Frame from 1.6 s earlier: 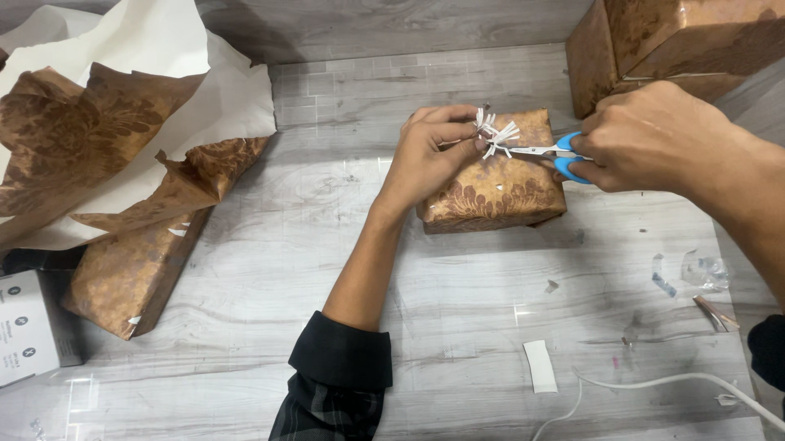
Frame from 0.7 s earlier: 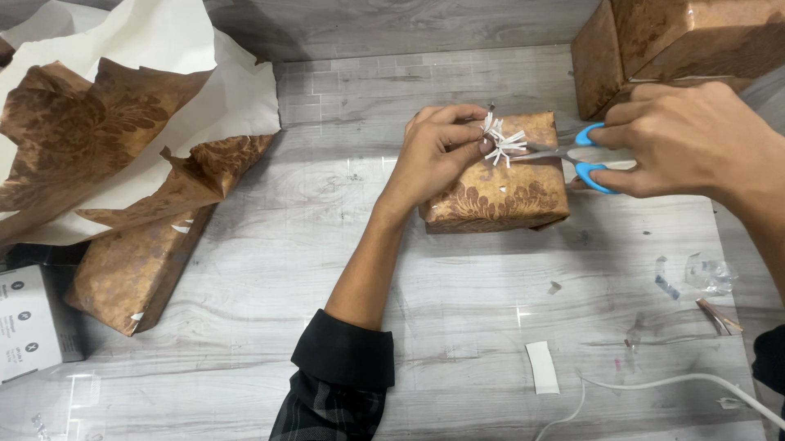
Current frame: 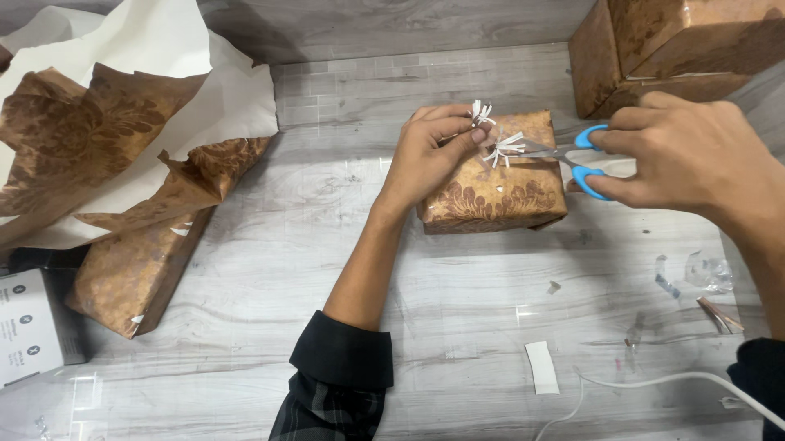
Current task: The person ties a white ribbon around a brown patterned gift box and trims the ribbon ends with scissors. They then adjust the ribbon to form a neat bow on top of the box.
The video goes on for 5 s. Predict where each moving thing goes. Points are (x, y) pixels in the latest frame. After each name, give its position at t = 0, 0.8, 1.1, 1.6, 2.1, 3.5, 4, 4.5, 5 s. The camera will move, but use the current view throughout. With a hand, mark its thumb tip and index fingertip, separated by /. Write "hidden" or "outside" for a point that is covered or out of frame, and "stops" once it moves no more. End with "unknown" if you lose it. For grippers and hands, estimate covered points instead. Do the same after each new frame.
blue-handled scissors: (564, 156) (579, 215) (568, 228) (568, 228) (568, 228) (575, 210) (615, 182) (588, 197) (583, 207)
white fringed ribbon bow: (481, 115) (482, 117) (475, 111) (523, 150) (550, 124) (498, 131) (475, 104) (497, 104) (501, 113)
left hand: (484, 137)/(488, 133) (486, 139)/(488, 136) (479, 124)/(483, 117) (515, 148)/(517, 139) (528, 149)/(524, 120) (497, 141)/(506, 119) (494, 126)/(503, 108) (506, 126)/(523, 120) (506, 129)/(526, 128)
right hand: (595, 177)/(607, 140) (597, 188)/(608, 184) (557, 144)/(559, 139) (501, 154)/(513, 127) (551, 130)/(545, 119) (574, 246)/(604, 205) (622, 210)/(638, 184) (603, 229)/(614, 195) (579, 234)/(577, 212)

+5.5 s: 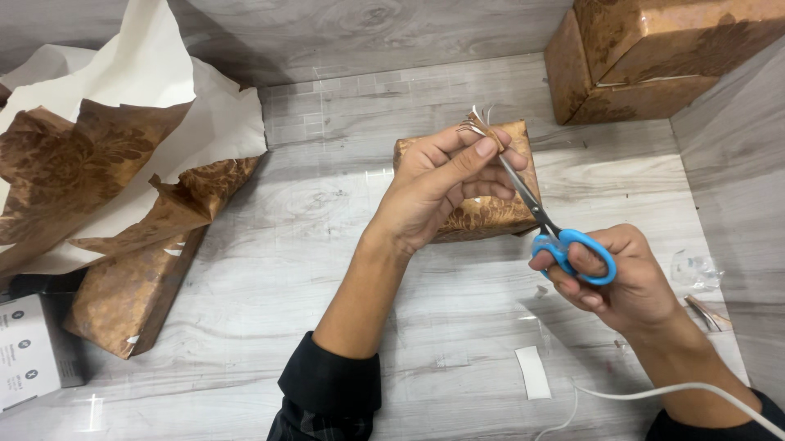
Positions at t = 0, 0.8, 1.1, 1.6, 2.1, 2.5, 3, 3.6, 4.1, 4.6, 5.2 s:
blue-handled scissors: (547, 227) (535, 227) (536, 228) (536, 228) (544, 230) (532, 217) (532, 225) (537, 231) (552, 221) (547, 213) (578, 221)
white fringed ribbon bow: (481, 125) (488, 122) (488, 129) (488, 133) (492, 132) (503, 129) (507, 135) (509, 146) (480, 115) (487, 141) (493, 151)
left hand: (485, 142)/(508, 145) (491, 144)/(504, 160) (494, 149)/(504, 165) (498, 153)/(510, 160) (501, 159)/(516, 165) (506, 151)/(514, 155) (513, 161)/(520, 171) (512, 171)/(513, 178) (483, 143)/(497, 147) (500, 166)/(492, 163) (482, 158)/(493, 149)
right hand: (577, 244)/(545, 261) (542, 252)/(532, 240) (549, 249)/(530, 246) (560, 248)/(526, 256) (579, 255)/(535, 271) (529, 235)/(537, 218) (530, 249)/(529, 229) (562, 255)/(529, 268) (544, 245)/(547, 225) (544, 238)/(550, 215) (608, 239)/(615, 239)

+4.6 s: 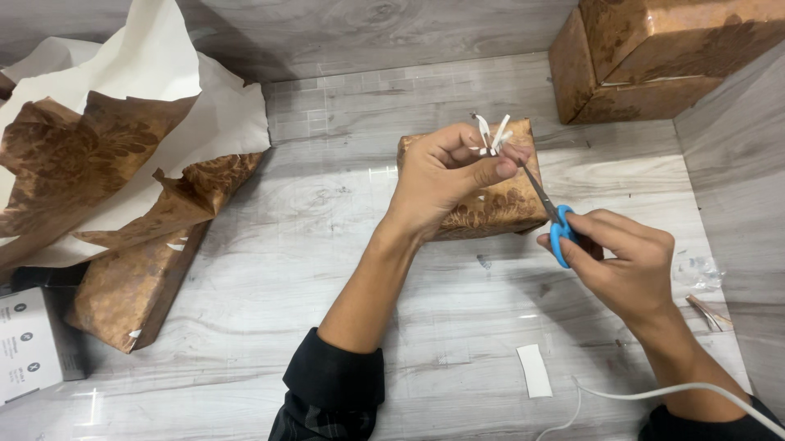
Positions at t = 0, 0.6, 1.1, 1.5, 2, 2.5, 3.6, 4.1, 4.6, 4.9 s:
blue-handled scissors: (552, 212) (582, 221) (585, 203) stops
white fringed ribbon bow: (493, 140) (499, 150) (515, 172) (517, 171) (519, 169) (527, 164) (527, 165) (521, 171) (524, 177) (528, 186)
left hand: (505, 164)/(497, 161) (487, 157)/(498, 148) (508, 164)/(504, 158) (509, 167)/(501, 162) (507, 158)/(494, 158) (521, 165)/(512, 154) (512, 157)/(511, 148) (512, 162)/(506, 153) (514, 167)/(511, 158) (522, 179)/(525, 169)
right hand: (548, 237)/(555, 214) (611, 240)/(618, 239) (580, 185)/(573, 169) (538, 174)/(551, 150) (537, 176)/(552, 167) (542, 163)/(552, 138) (550, 173)/(555, 156) (546, 170)/(549, 166) (549, 178)/(545, 178) (569, 167)/(551, 180)

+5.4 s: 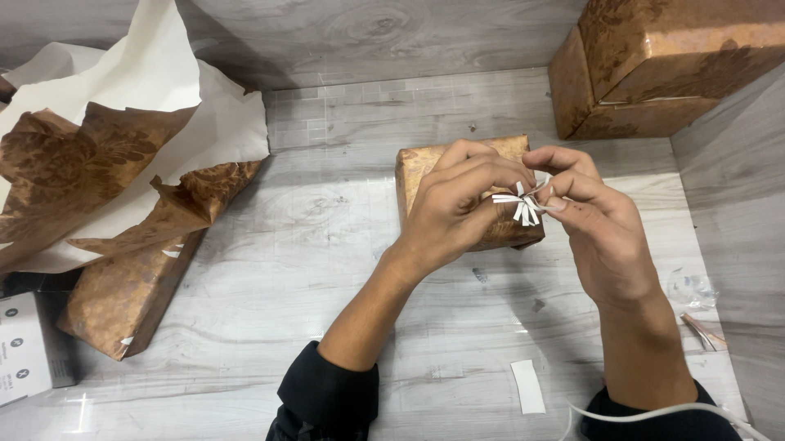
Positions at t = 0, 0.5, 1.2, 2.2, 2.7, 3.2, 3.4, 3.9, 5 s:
white fringed ribbon bow: (524, 201) (524, 195) (521, 201) (523, 192) (528, 191) (525, 180) (524, 174) (524, 170) (533, 173)
left hand: (522, 201)/(528, 191) (520, 200)/(526, 184) (520, 195)/(516, 183) (521, 196)/(521, 186) (520, 198)/(521, 186) (509, 183)/(515, 170) (511, 183)/(514, 173) (517, 193)/(528, 177) (523, 194)/(525, 179)
right hand: (558, 199)/(538, 208) (553, 222)/(555, 193) (551, 208)/(558, 191) (578, 208)/(566, 190) (565, 197)/(548, 198) (572, 175)/(544, 162) (538, 189)/(530, 166) (545, 194)/(524, 180) (539, 198)/(539, 183)

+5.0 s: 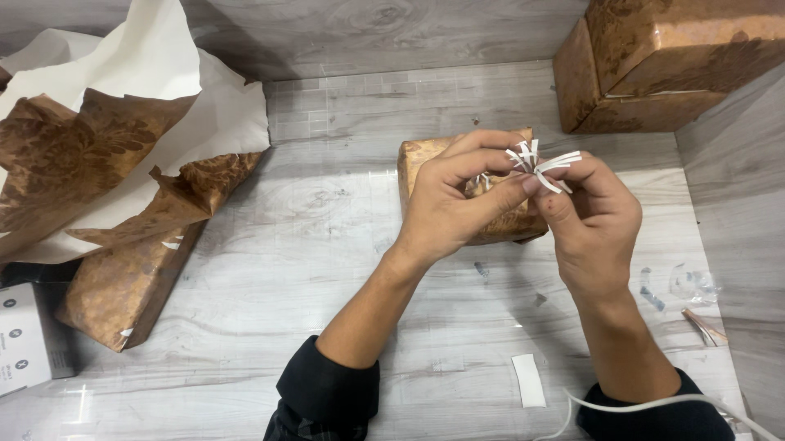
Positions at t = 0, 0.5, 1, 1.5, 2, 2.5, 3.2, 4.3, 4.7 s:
white fringed ribbon bow: (538, 165) (546, 163) (545, 167) (529, 174) (524, 174) (526, 176) (553, 172) (549, 161) (545, 163)
left hand: (528, 187)/(531, 172) (539, 188)/(543, 183) (525, 193)/(535, 176) (515, 199)/(517, 192) (513, 191)/(509, 178) (511, 196)/(507, 182) (523, 192)/(522, 190) (518, 179)/(517, 179) (523, 179)/(520, 169)
right hand: (544, 191)/(544, 177) (542, 175)/(561, 183) (545, 190)/(545, 180) (535, 194)/(531, 187) (526, 191)/(530, 176) (525, 191)/(524, 176) (541, 189)/(544, 179) (536, 186)/(536, 187) (536, 177)/(545, 168)

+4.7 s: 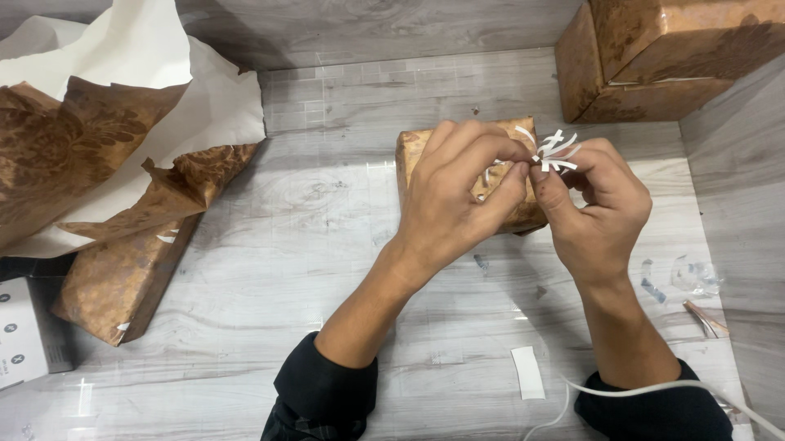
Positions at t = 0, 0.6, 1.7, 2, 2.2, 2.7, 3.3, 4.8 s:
white fringed ribbon bow: (548, 152) (549, 164) (561, 170) (560, 167) (553, 167) (545, 160) (535, 163) (545, 175)
left hand: (525, 168)/(522, 158) (538, 173)/(530, 163) (502, 197)/(544, 178) (509, 204)/(548, 180) (500, 191)/(540, 170) (539, 190)/(542, 181) (538, 178)/(543, 162) (523, 192)/(537, 168)
right hand: (538, 166)/(547, 157) (546, 164)/(559, 166) (558, 163)/(566, 151) (559, 156)/(566, 141) (554, 161)/(566, 154) (555, 159)/(558, 151) (544, 158)/(557, 159) (536, 188)/(522, 179)

